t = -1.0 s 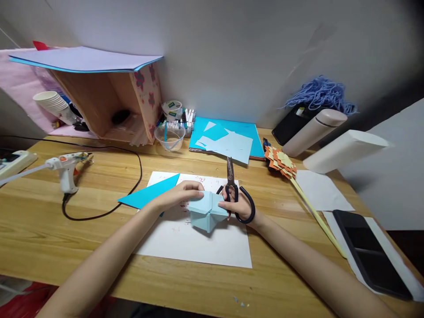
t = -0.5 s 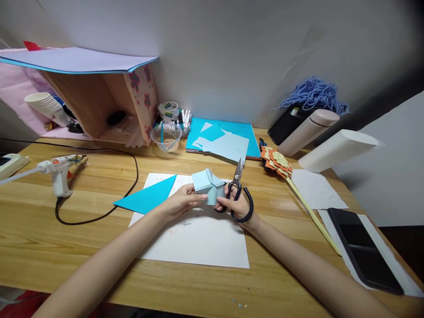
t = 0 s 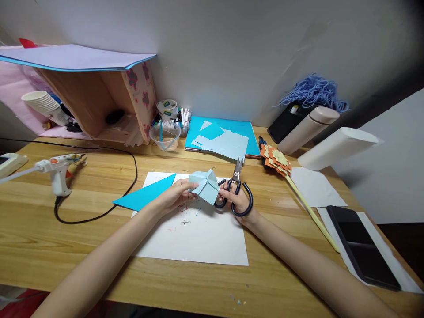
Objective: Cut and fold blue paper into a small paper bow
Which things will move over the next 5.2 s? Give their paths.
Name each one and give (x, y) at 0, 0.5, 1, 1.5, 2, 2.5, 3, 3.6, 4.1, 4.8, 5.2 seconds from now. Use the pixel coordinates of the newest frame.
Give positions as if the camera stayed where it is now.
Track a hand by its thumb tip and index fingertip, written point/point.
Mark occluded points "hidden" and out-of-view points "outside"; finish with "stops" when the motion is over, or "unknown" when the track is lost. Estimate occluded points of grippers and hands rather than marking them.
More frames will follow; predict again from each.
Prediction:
folded light blue paper bow: (205, 185) (208, 180) (185, 169) (176, 170) (178, 171) (179, 171) (181, 172) (185, 173) (187, 173) (187, 173) (190, 171)
black-handled scissors: (235, 184) (236, 184) (226, 189) (215, 207) (214, 196) (215, 194) stops
left hand: (199, 183)/(201, 187) (214, 194)/(210, 193) (183, 167)/(181, 172) (182, 171)/(179, 190) (183, 174)/(186, 193) (184, 175)/(187, 194) (188, 177)/(189, 196) stops
right hand: (220, 191)/(226, 190) (219, 192)/(227, 191) (229, 188)/(218, 199) (220, 203)/(209, 221) (207, 209)/(219, 204) (209, 205)/(220, 201) stops

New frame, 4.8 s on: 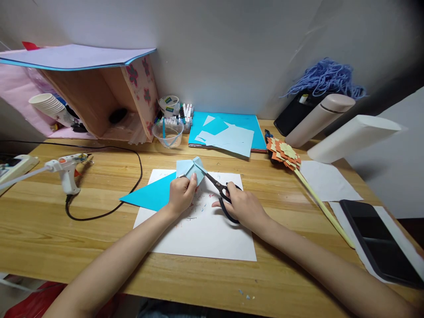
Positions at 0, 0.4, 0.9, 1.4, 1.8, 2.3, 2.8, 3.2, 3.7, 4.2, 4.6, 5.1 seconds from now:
folded light blue paper bow: (191, 169) (194, 167) (196, 168) (195, 169) (195, 169) (194, 169) (197, 173) (199, 173) (198, 172) (200, 169) stops
black-handled scissors: (221, 188) (222, 188) (222, 188) (222, 187) (223, 188) (226, 194) (227, 194) (227, 194) (231, 200) stops
left hand: (195, 175)/(195, 194) (195, 175)/(195, 195) (197, 177)/(196, 196) (197, 177)/(196, 197) (197, 177)/(196, 197) (198, 178)/(198, 200) (200, 183)/(200, 205) (200, 183)/(201, 205) (203, 179)/(200, 198) (203, 176)/(201, 192) stops
right hand: (215, 199)/(227, 195) (214, 199)/(228, 194) (214, 200)/(228, 194) (214, 199)/(228, 194) (214, 199)/(228, 194) (216, 205)/(231, 204) (217, 210)/(233, 205) (216, 209)/(232, 204) (230, 202)/(232, 218) (230, 193)/(229, 214) (229, 196)/(230, 214) (228, 199)/(234, 216)

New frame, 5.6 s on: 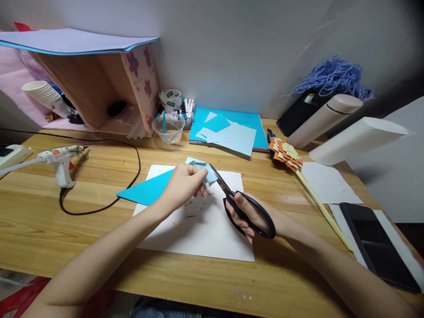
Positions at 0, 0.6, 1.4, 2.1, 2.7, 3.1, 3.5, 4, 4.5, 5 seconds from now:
folded light blue paper bow: (201, 166) (201, 166) (197, 157) (205, 219) (197, 228) (204, 213) (223, 177) (223, 173) (211, 159) (202, 153)
black-handled scissors: (231, 195) (231, 197) (239, 182) (238, 181) (231, 187) (233, 182) (256, 170) (255, 174) (240, 179) (221, 195)
left hand: (204, 176)/(202, 193) (204, 176)/(203, 195) (196, 164)/(189, 175) (193, 202)/(191, 204) (192, 208)/(198, 215) (205, 193)/(200, 195) (198, 161)/(215, 175) (238, 188)/(236, 183) (213, 166)/(213, 167) (200, 159)/(204, 158)
right hand: (233, 193)/(230, 214) (230, 196)/(233, 214) (242, 180)/(233, 198) (224, 195)/(222, 197) (219, 215)/(220, 201) (218, 207)/(224, 193) (236, 173)/(245, 173) (234, 178)/(243, 177) (250, 177)/(229, 187) (235, 190)/(217, 213)

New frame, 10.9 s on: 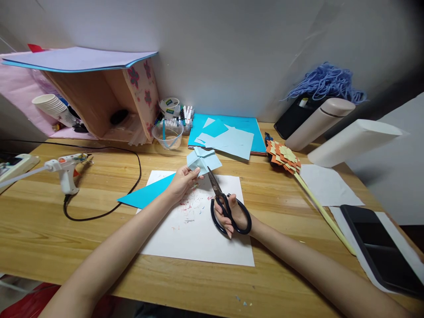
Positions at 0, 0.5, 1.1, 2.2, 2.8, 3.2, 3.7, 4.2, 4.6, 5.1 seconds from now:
folded light blue paper bow: (203, 160) (205, 162) (206, 163) (207, 165) (207, 166) (207, 166) (201, 168) (200, 170) stops
right hand: (233, 193)/(218, 212) (233, 192)/(218, 211) (236, 192)/(219, 212) (235, 192)/(219, 211) (235, 191)/(220, 209) (236, 192)/(221, 209) (232, 199)/(218, 216) (226, 200)/(219, 216) stops

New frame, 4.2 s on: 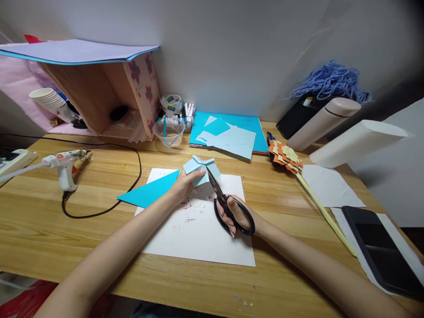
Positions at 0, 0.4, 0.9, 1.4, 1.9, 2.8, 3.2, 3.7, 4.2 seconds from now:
folded light blue paper bow: (201, 169) (201, 169) (201, 169) (201, 168) (201, 166) (198, 208) (207, 196) (220, 169) (216, 172)
black-handled scissors: (222, 197) (221, 197) (221, 197) (221, 197) (221, 196) (240, 179) (240, 181) (248, 177) (246, 176)
left hand: (206, 170)/(205, 166) (206, 171)/(205, 167) (206, 171)/(206, 167) (205, 171)/(205, 167) (201, 168)/(203, 169) (201, 195)/(207, 197) (207, 184)/(213, 190) (218, 185)/(221, 181) (208, 171)/(213, 171)
right hand: (229, 199)/(220, 215) (228, 199)/(221, 215) (231, 199)/(220, 215) (227, 201)/(222, 215) (237, 199)/(220, 215) (225, 187)/(232, 188) (223, 191)/(231, 189) (232, 179)/(238, 179) (229, 181)/(235, 180)

